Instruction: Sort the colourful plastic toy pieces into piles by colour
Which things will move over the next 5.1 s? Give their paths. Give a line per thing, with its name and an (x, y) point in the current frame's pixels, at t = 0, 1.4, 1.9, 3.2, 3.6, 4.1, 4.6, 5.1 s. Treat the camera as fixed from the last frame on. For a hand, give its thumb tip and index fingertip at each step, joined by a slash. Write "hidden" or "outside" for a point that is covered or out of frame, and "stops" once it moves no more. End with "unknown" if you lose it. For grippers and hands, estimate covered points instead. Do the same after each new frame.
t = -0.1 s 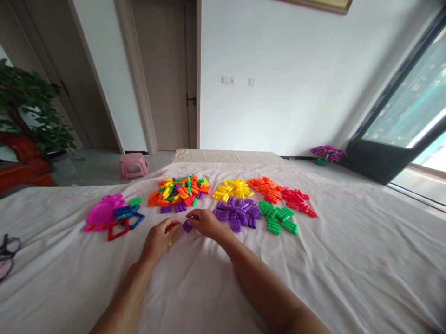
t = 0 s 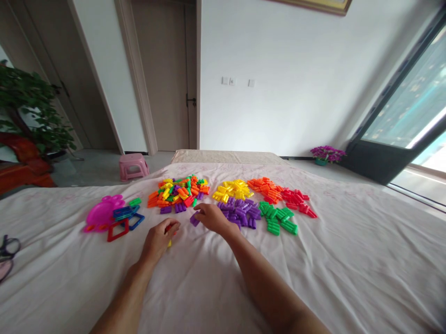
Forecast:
small orange piece: (169, 228) (182, 219) hidden (257, 199) (257, 199) (257, 199) (254, 190) (252, 182)
small yellow block: (169, 243) (169, 243) (169, 243) (186, 225) (203, 199) (219, 192) hidden hidden
left hand: (179, 224)/(179, 227) (178, 221)/(176, 210) (181, 224)/(181, 219) (178, 218)/(179, 215) (179, 219)/(181, 217) stops
right hand: (197, 215)/(193, 211) (189, 219)/(188, 219) (242, 184)/(244, 184) (185, 226)/(184, 214) (201, 203)/(200, 199) (212, 196)/(215, 195) (206, 202)/(205, 197) (251, 187)/(251, 183)

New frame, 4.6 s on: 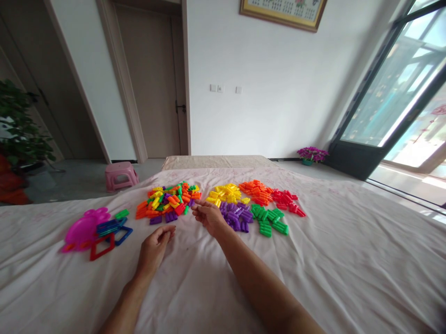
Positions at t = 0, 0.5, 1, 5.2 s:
heap of mixed-colour toy pieces: (169, 201) (169, 201) (169, 201) (173, 226)
left hand: (171, 230)/(173, 228) (170, 231)/(173, 229) (171, 231)/(174, 229) (205, 204)/(206, 201)
right hand: (196, 208)/(195, 203) (241, 191)/(241, 187) (235, 200)/(237, 195) (205, 199)/(205, 194)

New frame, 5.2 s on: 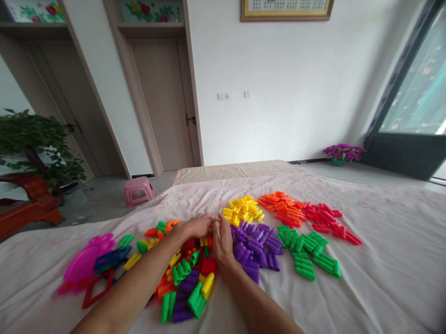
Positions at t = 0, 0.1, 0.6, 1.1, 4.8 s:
heap of mixed-colour toy pieces: (178, 263) (177, 264) (167, 268) (168, 271) (162, 262)
red toy piece: hidden hidden hidden (198, 271) (310, 203)
left hand: (218, 229)/(220, 224) (217, 237)/(217, 233) (153, 278)/(150, 251) (153, 275)/(152, 251) unknown
right hand: (217, 223)/(218, 215) (216, 222)/(215, 216) (195, 238)/(191, 236) (199, 250)/(197, 244) (313, 208)/(306, 201)

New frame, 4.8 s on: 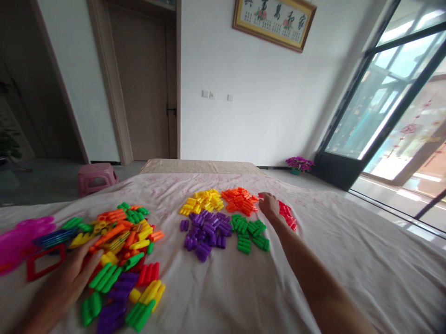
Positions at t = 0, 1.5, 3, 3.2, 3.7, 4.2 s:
red ridged block: (148, 274) (257, 203) hidden hidden hidden hidden
yellow ridged block: (153, 293) (153, 293) (158, 253) (153, 257) (146, 256) (201, 199)
green ridged block: (140, 315) (140, 315) (145, 258) (138, 263) (130, 267) (127, 250)
right hand: (262, 200)/(259, 195) (255, 205)/(255, 206) (149, 277)/(155, 254) (141, 279)/(151, 255) (135, 279)/(144, 255) (194, 212)/(204, 195)

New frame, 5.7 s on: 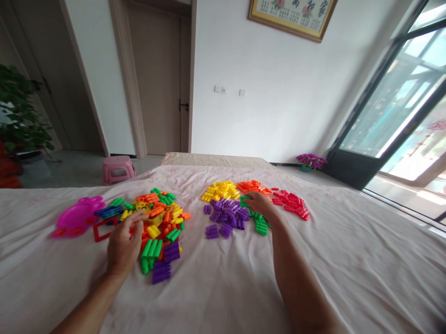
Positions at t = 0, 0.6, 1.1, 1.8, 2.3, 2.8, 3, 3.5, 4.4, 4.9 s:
small green block: (174, 235) (174, 235) (172, 238) (240, 200) hidden hidden hidden hidden hidden hidden
purple ridged block: (171, 252) (171, 252) (171, 252) (171, 252) (171, 252) (168, 260) (164, 261) (162, 263) hidden hidden
left hand: (142, 221)/(145, 212) (143, 223)/(147, 216) (145, 223)/(150, 217) stops
right hand: (247, 202)/(245, 204) (202, 221)/(191, 218) (177, 242)/(174, 236) (243, 200)/(240, 201) (230, 208)/(224, 207) (176, 264)/(166, 254) (175, 259)/(164, 253) (168, 265)/(159, 261) (203, 219)/(190, 219) (157, 293)/(154, 269)

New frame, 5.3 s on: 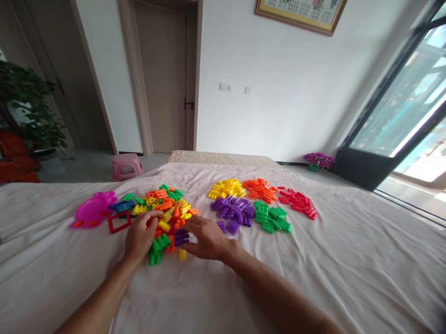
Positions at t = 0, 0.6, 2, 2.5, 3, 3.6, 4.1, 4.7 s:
red square frame tile: (180, 227) (180, 227) (181, 222) (180, 222) (178, 224) (150, 215) (146, 216) (137, 215)
left hand: (156, 218)/(161, 213) (156, 218)/(161, 213) (166, 221)/(171, 213) (171, 223)/(174, 213) (172, 223)/(174, 214) (144, 212)/(145, 208) (140, 213)/(140, 209) (131, 214)/(134, 209)
right hand: (182, 247)/(179, 233) (201, 220)/(197, 219) (186, 232)/(185, 229) (185, 234)/(185, 231) (185, 235)/(184, 232) (193, 228)/(188, 223) (193, 232)/(185, 232) (194, 231)/(186, 231)

